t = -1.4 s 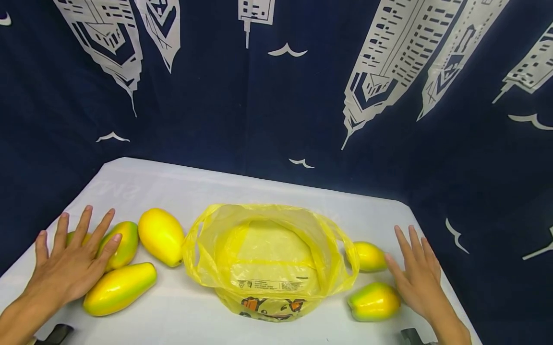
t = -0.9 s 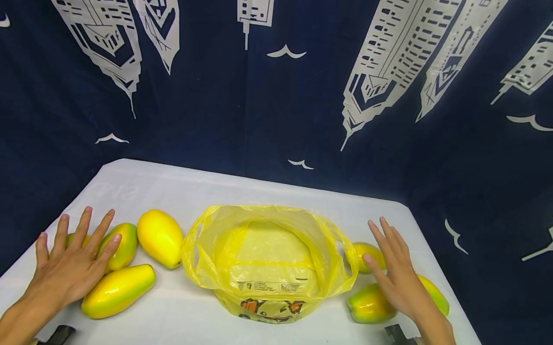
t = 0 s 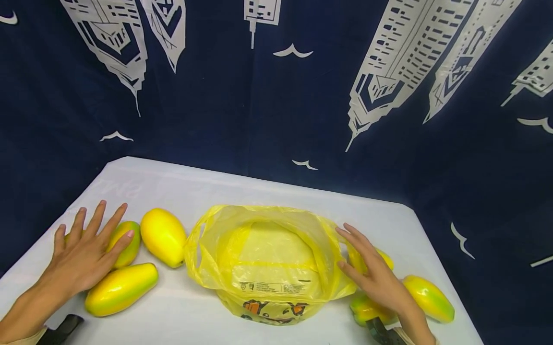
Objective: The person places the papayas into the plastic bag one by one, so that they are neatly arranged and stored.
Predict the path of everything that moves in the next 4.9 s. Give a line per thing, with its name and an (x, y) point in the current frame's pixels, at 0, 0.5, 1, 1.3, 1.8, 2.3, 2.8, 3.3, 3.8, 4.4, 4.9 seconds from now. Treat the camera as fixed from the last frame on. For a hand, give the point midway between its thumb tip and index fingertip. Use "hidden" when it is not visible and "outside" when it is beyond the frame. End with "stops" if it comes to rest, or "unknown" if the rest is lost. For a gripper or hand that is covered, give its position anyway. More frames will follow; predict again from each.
yellow papaya: (164, 237) (164, 237) (164, 237) (164, 237) (166, 238) (166, 237) (167, 235) (160, 222) (166, 202) (213, 205) (263, 241)
left hand: (135, 218) (163, 214) (173, 228) (178, 234) (177, 234) (178, 234) (178, 231) (169, 216) (175, 198) (223, 205) (272, 239)

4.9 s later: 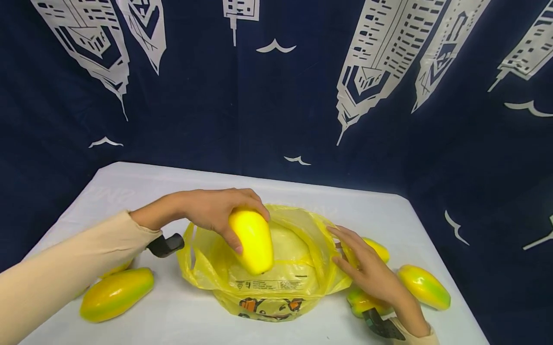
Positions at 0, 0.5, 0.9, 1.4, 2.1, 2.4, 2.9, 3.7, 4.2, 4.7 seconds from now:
yellow papaya: (251, 240) (287, 265) (301, 263) (307, 270) (306, 272) (304, 272) (296, 266) stops
left hand: (262, 237) (297, 261) (310, 260) (316, 267) (317, 268) (316, 266) (317, 254) (266, 235) (207, 215) (137, 217)

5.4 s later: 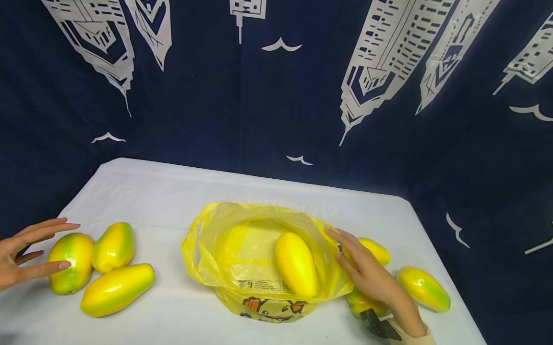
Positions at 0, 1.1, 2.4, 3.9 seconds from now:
yellow-green papaya: (71, 263) (71, 260) (84, 237) (223, 221)
left hand: (84, 242) (90, 252) (102, 234) (228, 231)

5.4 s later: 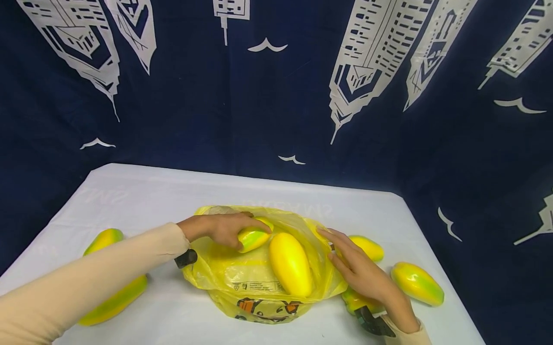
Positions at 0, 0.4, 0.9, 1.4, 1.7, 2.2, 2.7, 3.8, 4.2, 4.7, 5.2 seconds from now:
yellow-green papaya: (105, 242) (105, 242) (105, 242) (105, 242) (105, 242) (105, 242) (105, 242) (105, 242) (105, 242) (105, 242) (88, 261)
left hand: (261, 240) (266, 238) (266, 238) (261, 237) (260, 239) (255, 238) (236, 230) (154, 223) (132, 229) (118, 235) (122, 245)

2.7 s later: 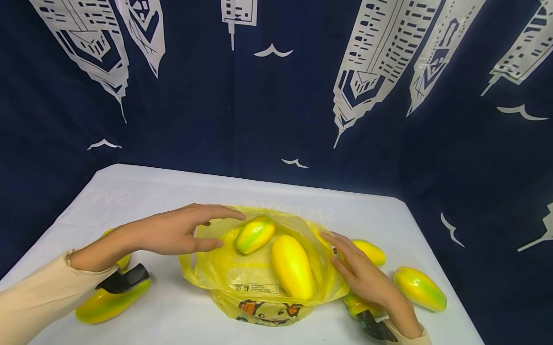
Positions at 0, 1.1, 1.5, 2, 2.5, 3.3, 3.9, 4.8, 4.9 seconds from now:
yellow-green papaya: (110, 246) (110, 246) (110, 246) (110, 246) (104, 256) (107, 253) (112, 242) (146, 225) (152, 223)
left hand: (240, 231) (161, 223) (138, 228) (124, 234) (127, 244) (130, 243) (136, 232) (168, 214) (173, 214)

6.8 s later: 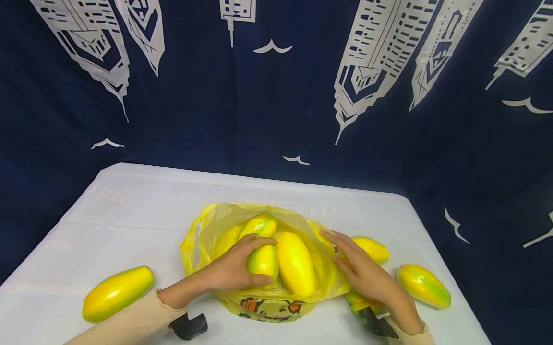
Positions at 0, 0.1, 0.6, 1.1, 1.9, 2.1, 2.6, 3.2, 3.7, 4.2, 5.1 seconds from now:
left hand: (282, 261) (283, 262) (288, 268) (290, 268) (289, 268) (289, 268) (283, 264) (262, 258) (216, 256) (146, 262) (116, 273)

